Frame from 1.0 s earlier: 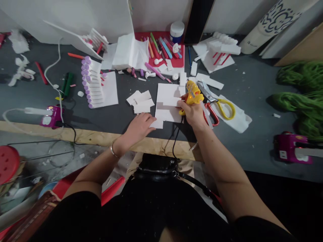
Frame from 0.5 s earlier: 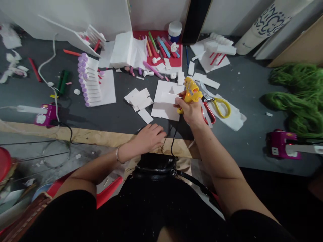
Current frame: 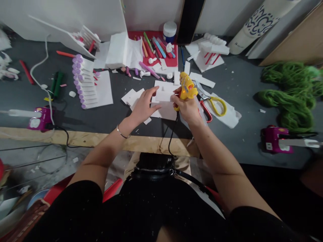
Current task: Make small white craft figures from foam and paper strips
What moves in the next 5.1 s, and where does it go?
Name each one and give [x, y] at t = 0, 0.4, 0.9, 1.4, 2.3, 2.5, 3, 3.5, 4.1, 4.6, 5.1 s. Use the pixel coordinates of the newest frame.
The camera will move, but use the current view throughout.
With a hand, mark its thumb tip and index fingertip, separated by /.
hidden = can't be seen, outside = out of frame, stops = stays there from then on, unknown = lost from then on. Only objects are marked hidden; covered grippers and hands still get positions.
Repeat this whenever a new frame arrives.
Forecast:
yellow hot glue gun: [187, 87] [192, 88] [171, 103] [167, 106] stops
left hand: [164, 107]/[159, 89] [160, 99]/[155, 91] stops
right hand: [170, 95]/[173, 93] [181, 91]/[176, 92] [163, 108]/[165, 113] [158, 112]/[165, 115] stops

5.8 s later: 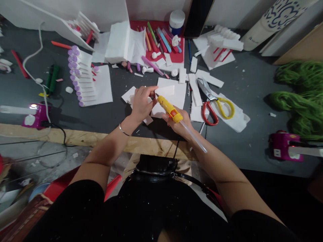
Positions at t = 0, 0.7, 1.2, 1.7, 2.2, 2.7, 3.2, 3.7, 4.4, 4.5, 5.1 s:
yellow hot glue gun: [170, 110] [170, 109] [173, 107] [170, 111] [176, 108] [185, 101] [176, 102] [170, 107] [171, 105] [171, 105] [178, 100]
white foam strip: [165, 91] [165, 90] [163, 89] [164, 90] [164, 90] [159, 90] [162, 90] [164, 88] [163, 87] [163, 87] [159, 87]
left hand: [161, 97]/[158, 89] [161, 98]/[158, 89] [160, 96]/[156, 88] [160, 97]/[156, 89] [163, 98]/[156, 88] [162, 97]/[153, 87] [163, 95]/[156, 88] [161, 95]/[156, 88] [162, 95]/[155, 87] [161, 95]/[155, 87] [160, 95]/[152, 85]
right hand: [159, 115]/[168, 118] [160, 115]/[169, 117] [163, 112]/[169, 116] [159, 117]/[167, 120] [167, 113]/[169, 118] [184, 105]/[176, 114] [165, 113]/[164, 110] [159, 117]/[161, 114] [159, 117]/[161, 114] [160, 116]/[161, 113] [166, 108]/[167, 109]

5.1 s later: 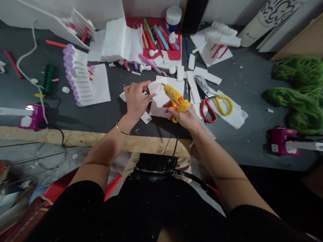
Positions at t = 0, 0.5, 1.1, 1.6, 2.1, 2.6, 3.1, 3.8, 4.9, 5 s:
yellow hot glue gun: [176, 98] [183, 97] [173, 103] [171, 106] stops
right hand: [164, 106]/[165, 107] [173, 102]/[168, 102] [165, 109]/[164, 112] [163, 111]/[162, 113] [164, 110]/[166, 115] [163, 110]/[165, 115] [163, 110]/[163, 114] [163, 111]/[163, 115] [163, 109]/[167, 114] [164, 108]/[167, 114]

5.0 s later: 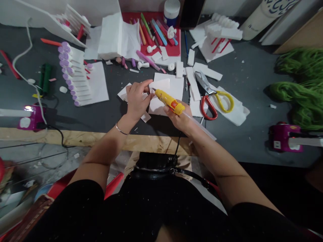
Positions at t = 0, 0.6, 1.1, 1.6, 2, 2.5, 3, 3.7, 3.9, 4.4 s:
yellow hot glue gun: [170, 102] [177, 97] [176, 96] [180, 95] [181, 96] [183, 95] [183, 94] [183, 95] [183, 95] [184, 93]
white foam strip: [160, 85] [156, 83] [155, 84] [154, 84] [154, 85] [158, 89] [165, 98] [164, 103] [161, 101] [160, 97]
white square foam sheet: [167, 95] [167, 95] [167, 95] [167, 95] [167, 95] [167, 95] [167, 95] [166, 91] [165, 92] [164, 89]
left hand: [156, 92]/[152, 82] [156, 91]/[148, 80] [155, 91]/[148, 80] [156, 92]/[148, 80] [156, 91]/[148, 81] [158, 95]/[153, 86] [155, 104]/[161, 95] [158, 96]/[160, 89] [155, 96]/[156, 89] [154, 102]/[154, 94]
right hand: [163, 107]/[166, 112] [168, 102]/[166, 105] [171, 100]/[166, 110] [171, 102]/[171, 108] [172, 101]/[170, 108] [177, 98]/[169, 106] [179, 97]/[171, 107] [177, 98]/[170, 107] [179, 97]/[171, 107] [179, 93]/[172, 104]

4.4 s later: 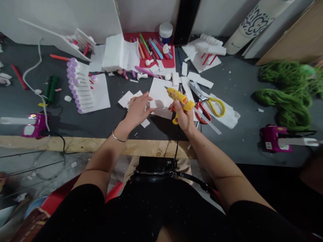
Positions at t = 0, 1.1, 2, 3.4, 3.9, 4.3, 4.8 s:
yellow hot glue gun: [180, 99] [186, 90] [166, 110] stops
white foam strip: [159, 104] [161, 104] [160, 97] [160, 95] stops
left hand: [153, 108]/[153, 101] [156, 109]/[156, 102] [155, 100]/[154, 94] stops
right hand: [175, 100]/[170, 110] [184, 90]/[176, 100] [160, 114]/[166, 119] [159, 115]/[165, 119] [157, 115]/[164, 120] [156, 116]/[165, 120] [155, 117]/[166, 120]

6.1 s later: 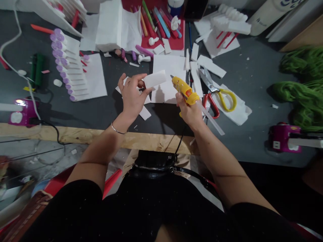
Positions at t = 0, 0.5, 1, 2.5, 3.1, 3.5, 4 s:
yellow hot glue gun: [185, 91] [173, 102] [168, 104] [194, 84] [191, 87] [187, 89] [190, 90]
white foam strip: [155, 79] [155, 79] [157, 80] [155, 80] [166, 96] [163, 94] [166, 96]
left hand: [151, 85]/[144, 77] [154, 87]/[146, 77] [155, 88]/[147, 78] [151, 88]/[146, 77] [163, 101]/[160, 91] stops
right hand: [176, 94]/[177, 106] [161, 106]/[170, 110] [159, 109]/[169, 111] [216, 83]/[175, 96] [208, 84]/[175, 98] [203, 80]/[174, 98] [191, 90]/[174, 100]

